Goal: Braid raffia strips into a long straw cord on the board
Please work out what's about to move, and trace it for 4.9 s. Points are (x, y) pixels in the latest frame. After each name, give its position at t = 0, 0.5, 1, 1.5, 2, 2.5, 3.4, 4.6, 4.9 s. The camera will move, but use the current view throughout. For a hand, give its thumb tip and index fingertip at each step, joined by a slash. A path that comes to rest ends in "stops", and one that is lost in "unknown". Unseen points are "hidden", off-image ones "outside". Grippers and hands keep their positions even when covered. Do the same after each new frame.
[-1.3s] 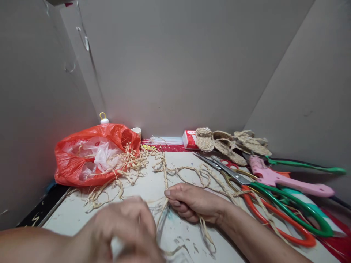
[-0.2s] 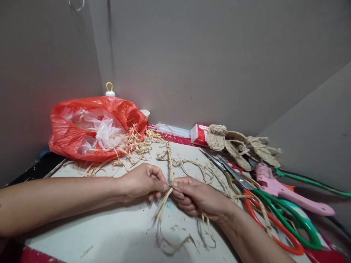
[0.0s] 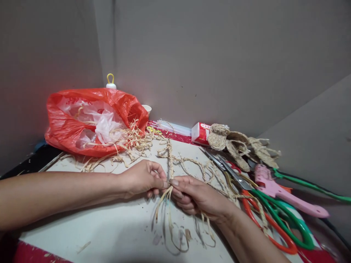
braided raffia cord: (171, 172) (169, 171) (167, 171) (169, 169) (171, 169) (168, 169) (166, 170) (163, 174) (164, 174)
left hand: (175, 188)/(165, 180) (171, 184)/(162, 180) (163, 184)/(160, 183) (162, 188)/(164, 185) (166, 194)/(170, 191) (162, 182)/(166, 184) (160, 182)/(158, 192) (166, 185)/(158, 192) (165, 185)/(158, 192)
right hand: (172, 181)/(182, 195) (169, 179)/(180, 196) (163, 184)/(169, 198) (163, 180)/(177, 194) (163, 177)/(170, 190) (164, 177)/(170, 191) (164, 178)/(172, 192) (165, 185)/(174, 200) (163, 190)/(171, 207)

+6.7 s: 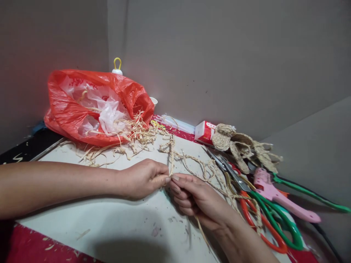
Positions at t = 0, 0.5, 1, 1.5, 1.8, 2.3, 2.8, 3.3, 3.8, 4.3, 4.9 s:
left hand: (171, 181)/(162, 187) (166, 188)/(164, 201) (169, 192)/(171, 198) (165, 180)/(168, 182) (165, 183)/(167, 195) (168, 183)/(161, 190) (167, 182)/(165, 193) (165, 182)/(163, 191) (168, 181)/(167, 191) (170, 180)/(166, 190) (171, 179)/(165, 191)
right hand: (171, 177)/(182, 192) (164, 175)/(166, 190) (162, 178)/(171, 193) (165, 179)/(168, 190) (165, 184)/(170, 194) (167, 186)/(174, 201) (170, 181)/(165, 196) (203, 170)/(203, 172) (213, 170)/(215, 173) (175, 179)/(176, 186) (169, 180)/(173, 184)

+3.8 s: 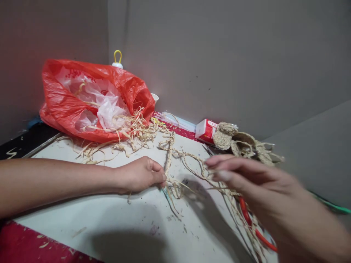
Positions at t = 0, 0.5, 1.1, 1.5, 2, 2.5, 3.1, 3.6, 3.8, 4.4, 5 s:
left hand: (168, 179)/(166, 190) (170, 179)/(165, 188) (171, 178)/(164, 190) (170, 181)/(165, 192) (166, 182)/(162, 195) (167, 181)/(164, 194) (171, 181)/(169, 196) (176, 181)/(167, 195) (173, 182)/(165, 193) (169, 173)/(164, 182) (175, 179)/(169, 187)
right hand: (215, 170)/(217, 172) (175, 177)/(175, 184) (169, 178)/(173, 183) (171, 183)/(175, 193) (166, 180)/(168, 196) (165, 179)/(170, 186) (164, 178)/(167, 188) (168, 179)/(168, 190) (168, 177)/(165, 189) (170, 172)/(176, 161) (167, 176)/(168, 182)

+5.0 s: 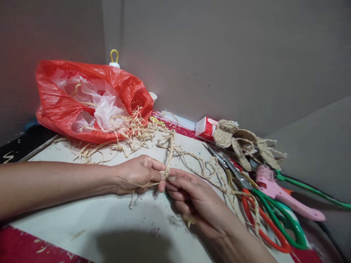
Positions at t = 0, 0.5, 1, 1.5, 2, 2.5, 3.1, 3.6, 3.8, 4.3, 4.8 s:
braided raffia cord: (169, 160) (171, 160) (173, 159) (172, 163) (169, 164) stops
left hand: (174, 179)/(168, 188) (171, 181)/(178, 178) (172, 177)/(178, 184) (166, 179)/(174, 192) (168, 190)/(171, 198) (160, 193)/(167, 191) (162, 180)/(162, 186) (161, 182)/(162, 197) (166, 183)/(162, 195) (167, 184)/(161, 193) (169, 183)/(160, 191)
right hand: (166, 177)/(167, 182) (168, 176)/(168, 184) (165, 172)/(164, 190) (165, 182)/(174, 195) (163, 179)/(168, 204) (160, 177)/(172, 199) (161, 177)/(167, 193) (161, 182)/(162, 197) (159, 185)/(162, 200) (165, 185)/(173, 202) (159, 194)/(159, 206)

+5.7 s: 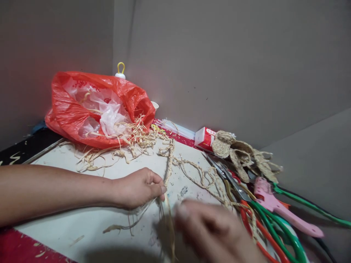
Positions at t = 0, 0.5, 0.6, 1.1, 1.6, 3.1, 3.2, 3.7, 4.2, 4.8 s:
braided raffia cord: (168, 173) (168, 173) (169, 173) (169, 175) (169, 175) (175, 176) (176, 177) (177, 178) (180, 179) (185, 180)
tangle of loose raffia strips: (138, 136) (138, 136) (138, 136) (138, 136) (138, 136) (128, 134) (123, 125) (85, 113) (92, 142) (88, 143)
left hand: (170, 192)/(163, 202) (171, 195)/(166, 207) (171, 197)/(167, 206) (172, 194)/(168, 206) (174, 197)/(168, 206) (125, 125)/(129, 125) (116, 108)/(121, 109) (58, 69)/(63, 73) (52, 84)/(68, 85) (112, 119)/(101, 117)

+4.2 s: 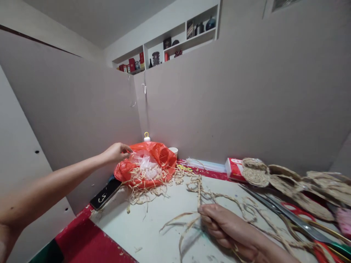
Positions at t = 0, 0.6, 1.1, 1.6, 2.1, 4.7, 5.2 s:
tangle of loose raffia strips: (143, 178) (140, 181) (141, 180) (142, 179) (143, 177) (158, 177) (158, 177)
left hand: (129, 156)/(132, 154) (150, 165)/(145, 165) (144, 159)/(148, 161) unknown
right hand: (196, 209)/(210, 221) (198, 210)/(211, 220) (198, 210)/(211, 220) (198, 212)/(211, 222) (198, 212)/(210, 222) (199, 213)/(214, 223) (202, 215)/(214, 224)

